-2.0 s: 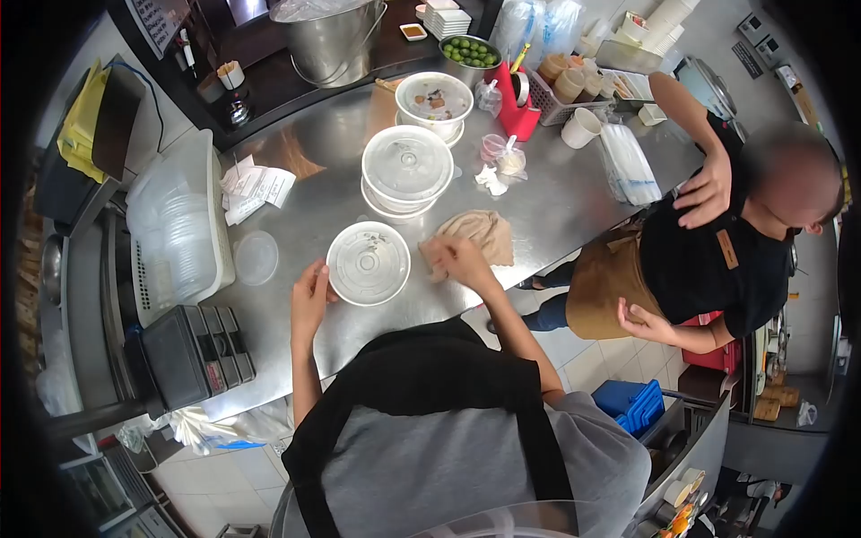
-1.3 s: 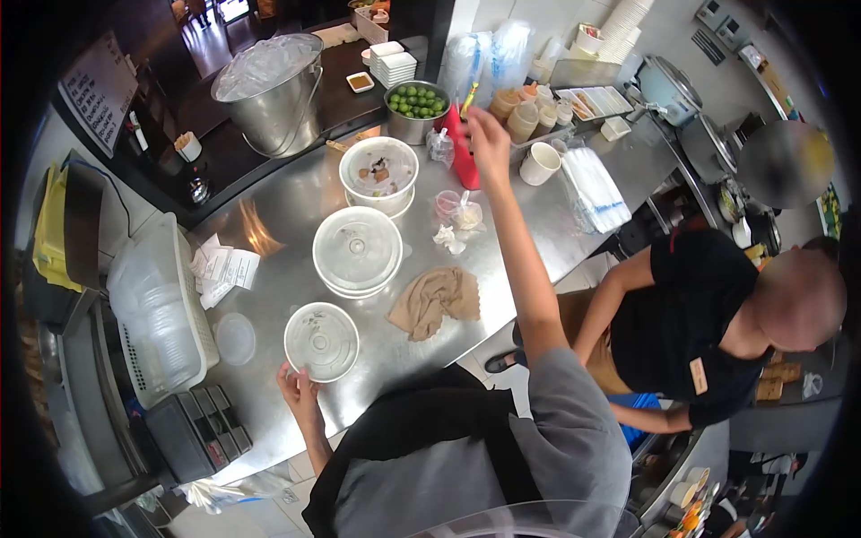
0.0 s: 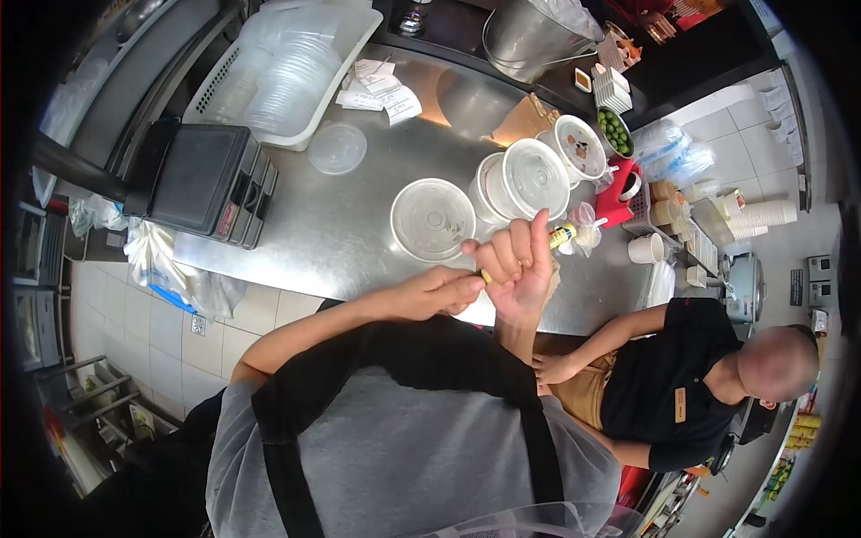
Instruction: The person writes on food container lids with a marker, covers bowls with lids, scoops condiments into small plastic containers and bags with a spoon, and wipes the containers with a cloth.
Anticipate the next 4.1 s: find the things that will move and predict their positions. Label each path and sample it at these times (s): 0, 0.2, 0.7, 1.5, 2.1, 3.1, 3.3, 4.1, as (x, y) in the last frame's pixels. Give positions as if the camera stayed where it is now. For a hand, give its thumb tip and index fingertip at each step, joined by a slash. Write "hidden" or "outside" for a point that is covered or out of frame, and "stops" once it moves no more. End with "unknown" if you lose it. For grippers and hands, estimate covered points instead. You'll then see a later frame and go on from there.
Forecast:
yellow marker pen: (531, 252) (577, 248) (466, 206) (450, 212) (452, 211) (458, 207) stops
black marker cap: (475, 280) (467, 276) (383, 192) (378, 189) stops
left hand: (480, 281)/(463, 305) (466, 288)/(446, 278) (388, 215)/(381, 198) stops
right hand: (552, 213)/(531, 262) (616, 222)/(593, 260) (457, 184)/(433, 190) (414, 214)/(429, 220) (419, 210)/(433, 218) (429, 207)/(440, 216) stops

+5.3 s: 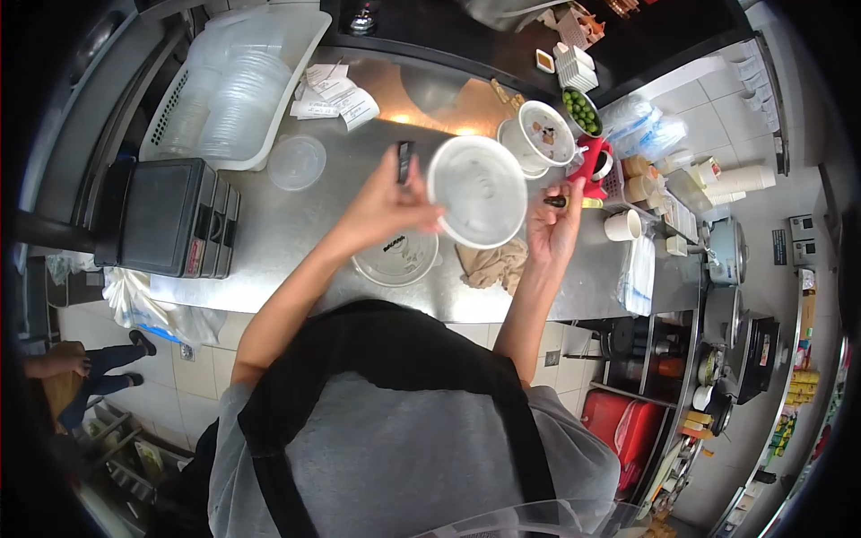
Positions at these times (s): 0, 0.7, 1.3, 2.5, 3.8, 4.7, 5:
yellow marker pen: (573, 202) (445, 209) (442, 196) (450, 190) (463, 186) (479, 191) (434, 230)
black marker cap: (404, 161) (331, 235) (331, 235) (332, 235) (333, 236) (339, 246) (370, 275)
white bowl with clear lid and pale contents: (476, 191) (395, 240) (396, 240) (399, 240) (400, 239) (408, 240) (408, 240)
left hand: (437, 210)/(416, 171) (363, 253)/(342, 239) (364, 252)/(344, 240) (364, 251)/(345, 239) (364, 252)/(346, 239) (355, 254)/(340, 245) (383, 282)/(372, 270)
right hand: (581, 182)/(565, 190) (383, 208)/(402, 213) (387, 207)/(408, 215) (402, 198)/(418, 210) (415, 192)/(432, 203) (417, 194)/(442, 209) (384, 258)/(416, 241)

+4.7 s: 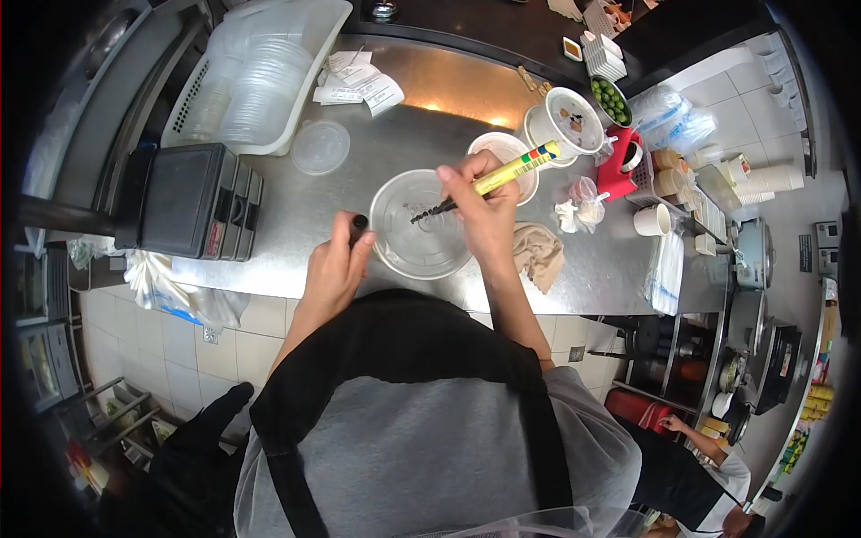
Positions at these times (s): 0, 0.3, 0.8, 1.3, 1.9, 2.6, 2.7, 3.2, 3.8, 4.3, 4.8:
yellow marker pen: (503, 175) (462, 215) (608, 235) (645, 182) (665, 149) stops
black marker cap: (358, 229) (388, 258) (591, 275) hidden hidden hidden hidden hidden hidden hidden hidden
white lidded bowl with brown food pieces: (572, 122) (572, 122) (572, 122) (572, 122) (578, 122) (585, 126) (590, 128) (591, 150) (591, 153) (598, 155) (600, 155)
beige wiping cloth: (538, 253) (538, 253) (538, 253) (538, 253) (536, 256) (590, 226) (593, 213) (603, 209) (613, 205) (621, 200) (630, 199)
left hand: (374, 237)/(360, 228) (402, 266)/(390, 253) (576, 273)/(566, 263) (574, 181)/(567, 169) (566, 107)/(557, 116) (584, 127)/(568, 120) (585, 132)/(569, 125) (594, 175)/(578, 160) (595, 184)/(580, 168) (602, 187)/(586, 169) (607, 187)/(589, 167)
right hand: (437, 176)/(463, 192) (399, 240)/(432, 223) (637, 226)/(644, 208) (677, 132)/(681, 122) (569, 254)/(566, 254) (613, 211)/(608, 207) (620, 200)/(616, 195) (630, 190)/(623, 176) (625, 197)/(633, 182) (624, 201)/(634, 195) (634, 200)/(646, 195)

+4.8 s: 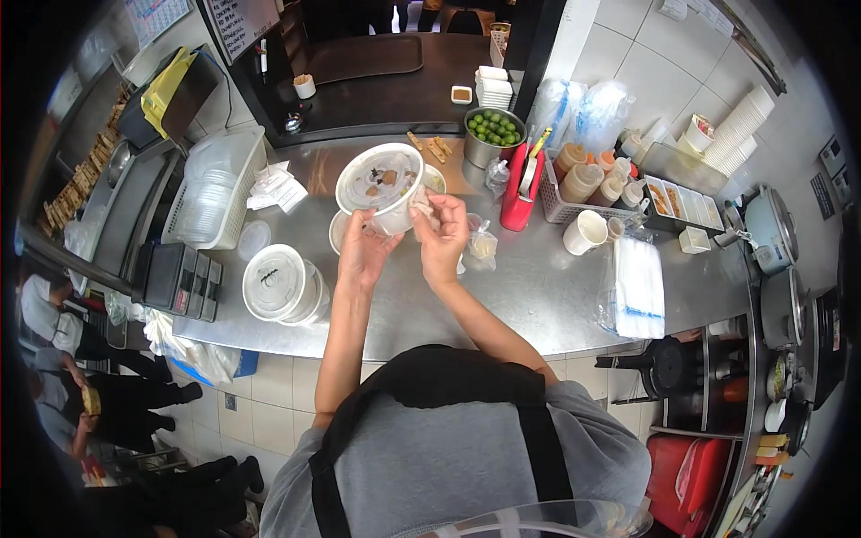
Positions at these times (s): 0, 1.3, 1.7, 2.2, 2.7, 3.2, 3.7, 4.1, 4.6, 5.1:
white lidded bowl with brown food pieces: (381, 186) (380, 185) (376, 186) (382, 187) (380, 187) (368, 182) (374, 187) (364, 183) stops
beige wiping cloth: (422, 213) (424, 212) (427, 213) (421, 220) (423, 228) (413, 240) (400, 237) (398, 252) (400, 254) (400, 258)
left hand: (370, 212)/(375, 201) (369, 209)/(376, 201) (362, 208)/(372, 200) (366, 207)/(375, 198) (363, 209)/(372, 201) (349, 207)/(358, 196) (355, 210)/(364, 198) (346, 206)/(355, 196) (346, 208)/(356, 197) (349, 212)/(358, 202)
right hand: (415, 211)/(431, 201) (420, 212)/(432, 205) (419, 211)/(424, 201) (419, 217)/(426, 209) (418, 219)/(430, 207) (416, 236)/(422, 220) (417, 219)/(421, 218) (416, 235)/(419, 234) stops

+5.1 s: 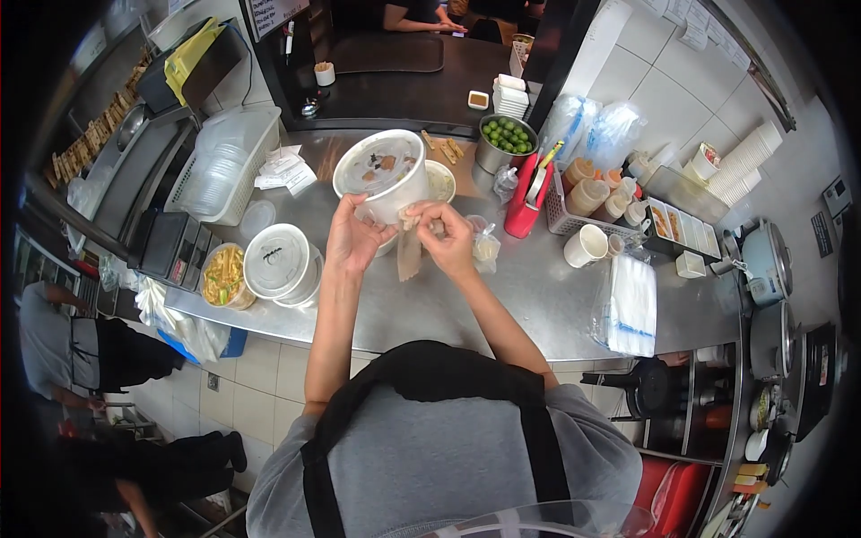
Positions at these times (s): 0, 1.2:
white lidded bowl with brown food pieces: (382, 172) (381, 195)
left hand: (362, 196)/(370, 188) (363, 217)/(368, 209)

